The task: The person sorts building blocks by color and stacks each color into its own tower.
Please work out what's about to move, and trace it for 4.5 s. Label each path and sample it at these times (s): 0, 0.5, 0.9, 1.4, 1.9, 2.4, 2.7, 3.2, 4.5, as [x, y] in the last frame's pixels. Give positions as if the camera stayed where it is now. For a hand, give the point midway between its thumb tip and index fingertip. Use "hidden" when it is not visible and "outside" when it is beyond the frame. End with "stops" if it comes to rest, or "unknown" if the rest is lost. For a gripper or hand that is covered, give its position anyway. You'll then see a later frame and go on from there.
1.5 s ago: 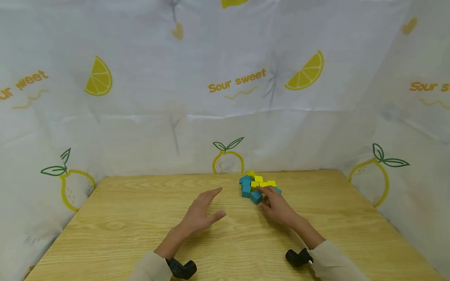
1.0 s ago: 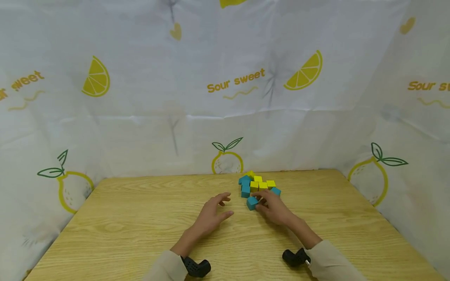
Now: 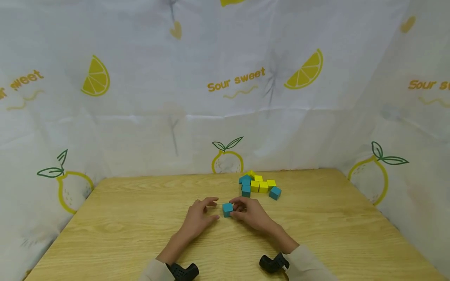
teal cube block: [228, 210] [217, 211] [212, 211] stops
left hand: [223, 208] [220, 210] [216, 212] stops
right hand: [235, 209] [224, 212] [220, 212] [219, 212] [224, 209] [244, 201] [256, 198] [279, 192] [282, 196]

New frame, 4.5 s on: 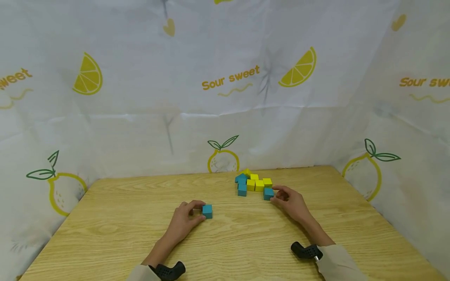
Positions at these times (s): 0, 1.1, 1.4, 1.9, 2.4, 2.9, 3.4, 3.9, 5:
teal cube block: [269, 194] [265, 194] [259, 195] [246, 198] [229, 204] [220, 208] [217, 210] stops
right hand: [278, 194] [274, 194] [268, 196] [255, 199] [238, 204] [228, 207] [225, 209] [225, 210] [240, 191]

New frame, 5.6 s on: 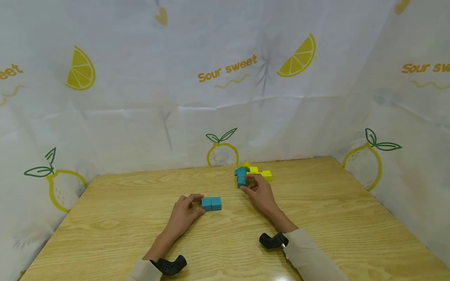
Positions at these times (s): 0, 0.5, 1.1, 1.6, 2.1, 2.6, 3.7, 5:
teal cube block: [242, 182] [242, 182] [240, 183] [240, 184] [239, 185] [239, 187] [227, 189] [208, 197]
right hand: [249, 183] [248, 184] [247, 183] [246, 184] [246, 186] [246, 187] [234, 189] [215, 197]

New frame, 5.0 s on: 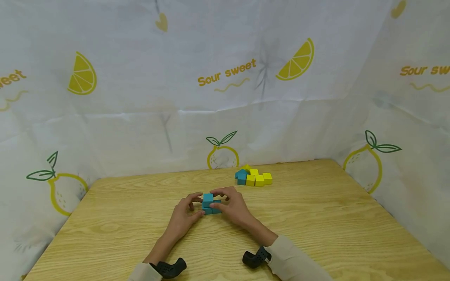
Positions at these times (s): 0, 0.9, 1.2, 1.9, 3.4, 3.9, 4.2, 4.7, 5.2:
right hand: [215, 199] [213, 200] [214, 200] [215, 201] [245, 177] [245, 179] [245, 178] [246, 178] [243, 181]

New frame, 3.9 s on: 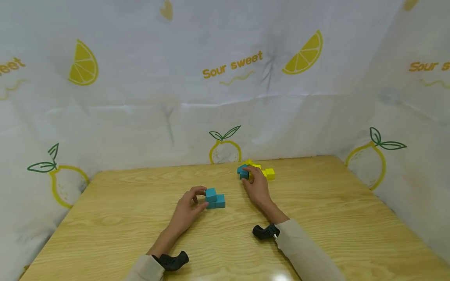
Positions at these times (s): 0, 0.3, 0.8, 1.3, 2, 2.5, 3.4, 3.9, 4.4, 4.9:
teal cube block: [245, 174] [244, 174] [243, 175] [239, 177] [240, 178] [240, 178] [240, 178] [236, 179] [228, 186] [224, 191]
right hand: [248, 174] [248, 174] [249, 173] [246, 176] [246, 177] [246, 177] [246, 178] [243, 179] [235, 185] [229, 190]

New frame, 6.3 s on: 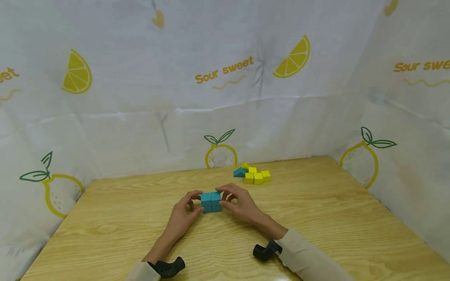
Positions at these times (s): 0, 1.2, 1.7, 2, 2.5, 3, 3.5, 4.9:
teal triangular block: [239, 173] [239, 173] [239, 173] [239, 172] [239, 172] [234, 176] [226, 179] [223, 180]
right hand: [222, 197] [239, 181] [244, 173] [245, 171] [244, 170] [239, 174] [234, 179] [230, 180]

